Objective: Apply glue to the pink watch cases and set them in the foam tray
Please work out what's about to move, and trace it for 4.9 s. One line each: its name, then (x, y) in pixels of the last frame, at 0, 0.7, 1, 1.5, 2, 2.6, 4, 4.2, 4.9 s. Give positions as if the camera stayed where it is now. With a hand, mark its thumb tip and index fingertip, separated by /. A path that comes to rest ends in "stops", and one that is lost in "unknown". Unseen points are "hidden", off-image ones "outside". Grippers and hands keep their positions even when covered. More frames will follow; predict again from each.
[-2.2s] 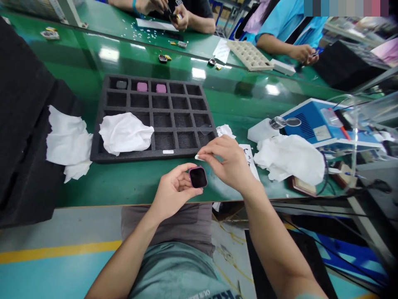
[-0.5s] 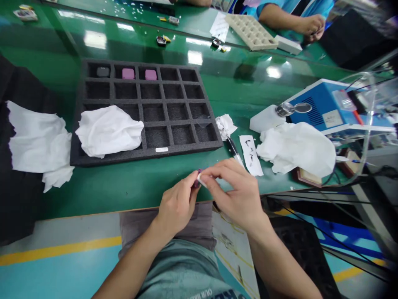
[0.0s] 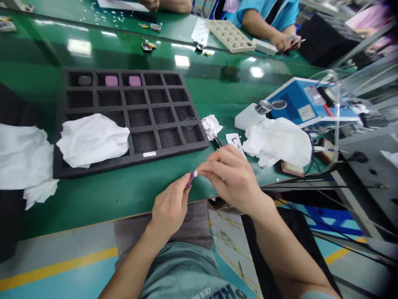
pink watch case: (190, 179) (191, 180) (190, 183) (184, 182) (180, 183) (171, 182) (172, 178) (171, 176) (177, 177)
small white wipe: (196, 174) (195, 176) (194, 179) (194, 177) (195, 186) (197, 193) (186, 185) (184, 188) (195, 175)
left hand: (187, 187)/(194, 175) (187, 188)/(195, 175) (188, 188)/(195, 176) (187, 189)/(182, 179) (187, 190)/(172, 177) (184, 198)/(170, 171) (177, 190)/(170, 167) (180, 189)/(170, 167) (185, 189)/(174, 165)
right hand: (202, 169)/(196, 173) (200, 174)/(193, 180) (199, 175)/(192, 182) (198, 175)/(195, 180) (193, 178)/(193, 185) (196, 187)/(196, 193) (183, 181)/(184, 187) (182, 184)/(182, 189) (194, 168)/(194, 172)

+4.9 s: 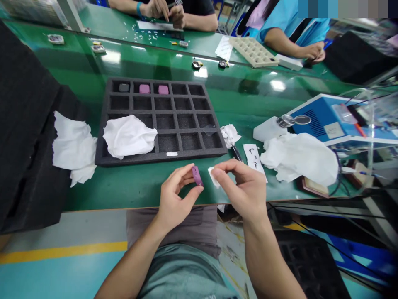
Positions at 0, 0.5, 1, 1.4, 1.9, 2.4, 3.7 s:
pink watch case: (197, 175) (199, 178) (200, 180) (194, 171) (193, 170) (188, 169) (184, 165)
small white wipe: (213, 176) (200, 175) (214, 171) (216, 172) (197, 180) (199, 152) (194, 143)
left hand: (203, 187)/(195, 164) (199, 188)/(202, 170) (199, 188)/(198, 168) (191, 176)/(191, 159) (190, 176)/(190, 157) (184, 174)/(184, 155) (185, 180)/(180, 158)
right hand: (214, 168)/(213, 173) (203, 166)/(202, 171) (216, 163)/(214, 167) (217, 165)/(216, 169) (204, 178)/(202, 181) (201, 148)/(199, 152) (210, 133)/(213, 135)

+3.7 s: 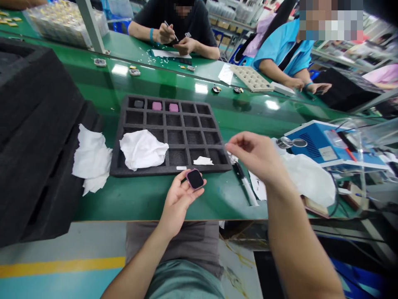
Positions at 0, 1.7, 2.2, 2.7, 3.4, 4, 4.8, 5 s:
pink watch case: (173, 107) (173, 107) (173, 107) (173, 107) (188, 141) (206, 185) (195, 178) (193, 176)

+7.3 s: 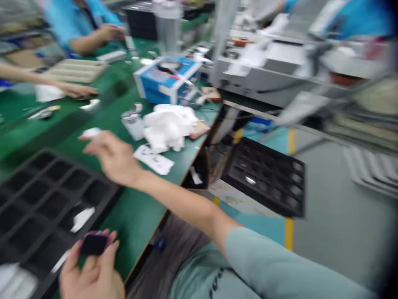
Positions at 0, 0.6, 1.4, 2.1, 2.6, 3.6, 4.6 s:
pink watch case: hidden (99, 254) (104, 249) stops
black glue syringe: (91, 134) (29, 251) (46, 239) (67, 222) (66, 223) (60, 230) (52, 239)
right hand: (96, 135)/(84, 146) (20, 197)/(87, 209) (33, 203)/(94, 206) (61, 189)/(104, 194) (60, 189)/(102, 195) (50, 198)/(101, 198) (37, 208)/(97, 203)

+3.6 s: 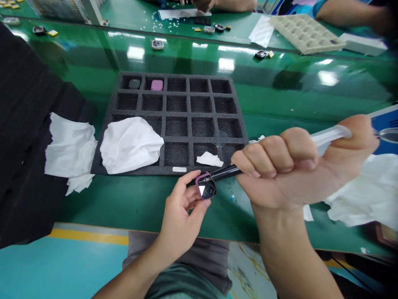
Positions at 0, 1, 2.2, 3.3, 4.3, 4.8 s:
black glue syringe: (277, 155) (275, 157) (275, 162) (278, 163) (291, 158) (294, 155)
left hand: (210, 199)/(201, 174) (211, 198)/(200, 173) (213, 198)/(195, 173) stops
right hand: (379, 120)/(302, 166) (358, 117)/(301, 167) (363, 140)/(296, 172) (386, 135)/(306, 169) (385, 111)/(327, 164) (397, 110)/(328, 161)

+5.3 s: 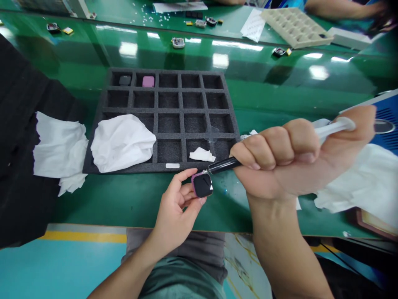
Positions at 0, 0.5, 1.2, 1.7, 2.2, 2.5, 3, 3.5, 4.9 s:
right hand: (382, 113)/(298, 160) (353, 107)/(296, 158) (384, 103)/(298, 153) outside/(303, 152) outside/(307, 151) outside/(311, 152) (389, 112)/(306, 154) outside/(307, 154) (396, 117)/(307, 154)

